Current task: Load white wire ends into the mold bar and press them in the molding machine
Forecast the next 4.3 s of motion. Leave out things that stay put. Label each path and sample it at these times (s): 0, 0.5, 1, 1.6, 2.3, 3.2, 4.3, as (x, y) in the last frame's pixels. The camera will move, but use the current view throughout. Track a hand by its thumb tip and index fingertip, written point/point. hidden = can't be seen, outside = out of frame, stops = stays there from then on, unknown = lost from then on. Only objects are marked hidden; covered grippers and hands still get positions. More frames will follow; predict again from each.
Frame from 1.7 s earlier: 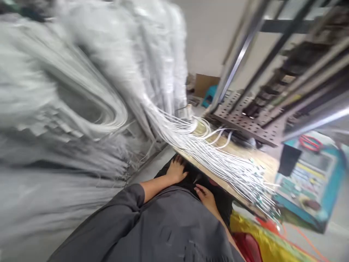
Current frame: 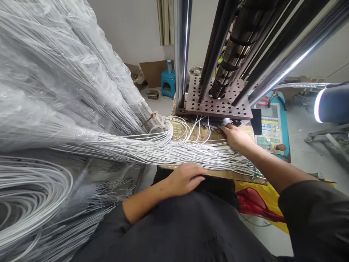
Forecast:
long steel mold bar: (219, 130) (223, 133) (223, 133) (223, 133) hidden (230, 133) (240, 144)
white wire with green tip: hidden hidden (231, 144) (237, 139) (240, 136) (231, 128) (241, 157)
left hand: (203, 178)/(208, 173) (222, 155)/(225, 144) (231, 150)/(228, 149) (242, 146)/(232, 144) (247, 140)/(240, 142) (235, 131)/(232, 135) (240, 159)/(242, 161)
right hand: (227, 135)/(220, 129) (265, 177)/(260, 164) (237, 177)/(235, 172) (240, 181)/(239, 176) (273, 158)/(273, 149) (232, 135)/(230, 134) (252, 157)/(246, 146)

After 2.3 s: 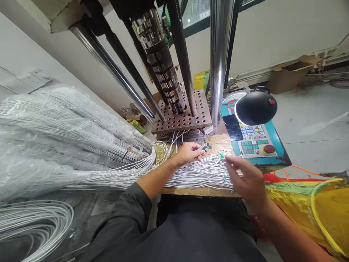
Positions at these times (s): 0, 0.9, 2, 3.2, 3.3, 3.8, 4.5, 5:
long steel mold bar: hidden (206, 145) (210, 156) stops
white wire with green tip: (202, 149) (196, 143) (208, 170) (210, 171) stops
left hand: (207, 152)/(205, 155) (199, 145)/(199, 149) (206, 173)/(210, 174) (208, 170)/(211, 173) (208, 165)/(208, 167) (208, 161)/(209, 160) (204, 167)/(208, 168) (204, 167)/(207, 169)
right hand: (226, 167)/(221, 158) (205, 147)/(205, 146) (218, 168)/(216, 157) (216, 171)/(217, 162) stops

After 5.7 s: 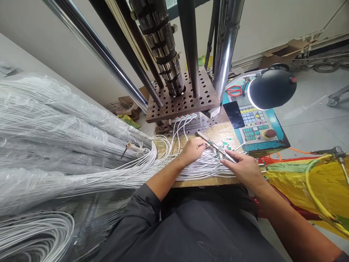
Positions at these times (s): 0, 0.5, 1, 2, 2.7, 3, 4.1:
white wire with green tip: hidden hidden hidden hidden (197, 140) (203, 143) (205, 143)
left hand: (205, 147)/(210, 147) (204, 150)/(210, 151) (205, 149)/(209, 150) (204, 149)/(209, 150) (203, 141)/(203, 143) (203, 143)/(204, 145) (204, 143)/(204, 146)

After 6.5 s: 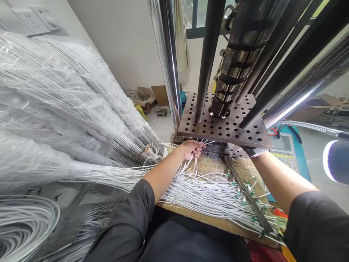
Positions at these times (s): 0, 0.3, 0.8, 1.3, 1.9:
long steel mold bar: hidden hidden (204, 153) (189, 151) hidden
bunch of white wires with molded ends: (196, 151) (195, 155) (171, 152) (169, 155) (165, 159)
left hand: (206, 144)/(205, 148) (207, 153)/(203, 157) (165, 142)/(167, 138) (184, 159)/(178, 163) (231, 180)/(233, 173)

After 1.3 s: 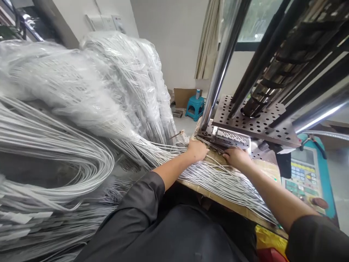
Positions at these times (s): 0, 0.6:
left hand: (209, 150)/(204, 151) (252, 175)/(253, 170)
right hand: (222, 152)/(223, 154) (272, 202)/(270, 192)

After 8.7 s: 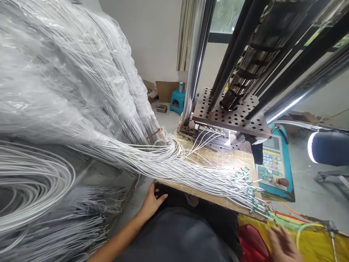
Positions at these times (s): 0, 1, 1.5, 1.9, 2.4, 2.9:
left hand: (168, 194)/(162, 183) (174, 185)/(162, 175) (174, 185)/(163, 175) (174, 185)/(163, 176) (173, 185)/(162, 174) (210, 187)/(220, 177)
right hand: (259, 226)/(268, 220) (235, 206)/(245, 202) (235, 206)/(247, 199) unknown

